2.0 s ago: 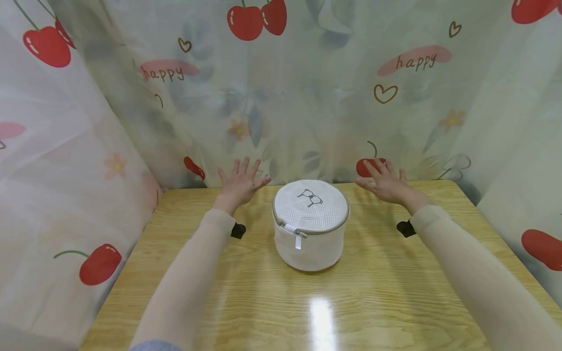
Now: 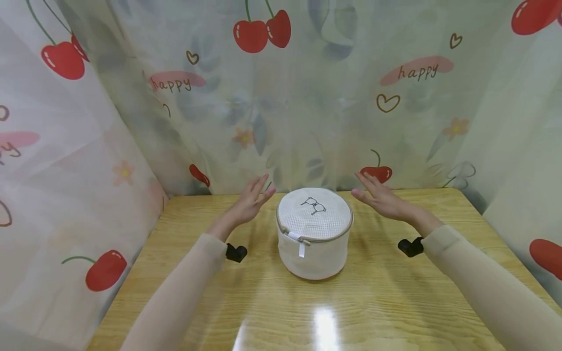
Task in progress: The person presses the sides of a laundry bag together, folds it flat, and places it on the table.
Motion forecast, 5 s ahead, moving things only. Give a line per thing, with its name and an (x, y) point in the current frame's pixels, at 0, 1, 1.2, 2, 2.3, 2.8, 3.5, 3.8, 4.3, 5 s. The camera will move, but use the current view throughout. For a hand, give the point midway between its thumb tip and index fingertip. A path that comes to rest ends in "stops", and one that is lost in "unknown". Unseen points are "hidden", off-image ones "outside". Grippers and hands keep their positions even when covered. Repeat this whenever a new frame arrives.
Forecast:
left hand: (271, 181) (274, 183) (274, 184) (276, 191) (278, 194) (282, 198) (288, 201) (290, 202) (297, 207) (301, 211)
right hand: (352, 182) (349, 185) (348, 187) (346, 197) (344, 200) (340, 205) (338, 205) (335, 209) (329, 212) (323, 216)

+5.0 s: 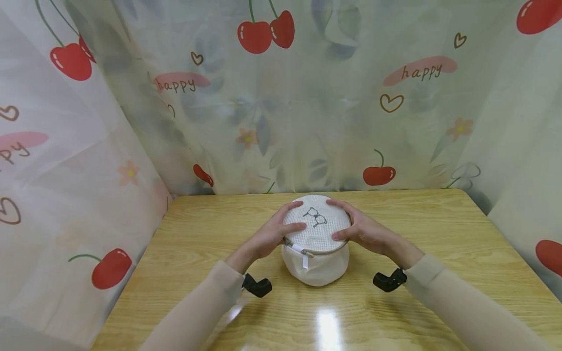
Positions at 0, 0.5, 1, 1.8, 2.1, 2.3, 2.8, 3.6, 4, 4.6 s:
left hand: (304, 211) (300, 210) (301, 201) (312, 203) (314, 207) (313, 207) (312, 213) (281, 224) (285, 237) (292, 239)
right hand: (326, 216) (332, 213) (340, 216) (330, 224) (326, 230) (326, 228) (328, 227) (331, 208) (321, 210) (314, 213)

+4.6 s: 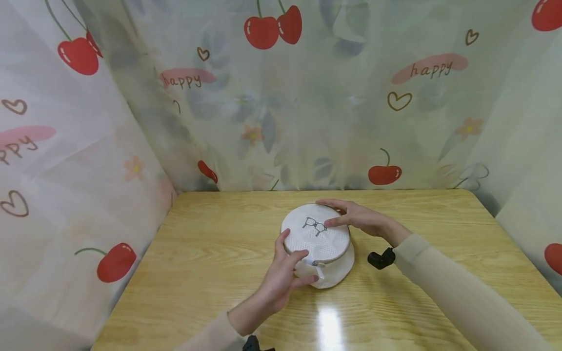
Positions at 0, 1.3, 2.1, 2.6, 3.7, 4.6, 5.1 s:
left hand: (296, 237) (308, 246) (308, 249) (298, 243) (315, 229) (316, 242) (316, 247)
right hand: (319, 212) (323, 229) (323, 233) (325, 229) (323, 242) stops

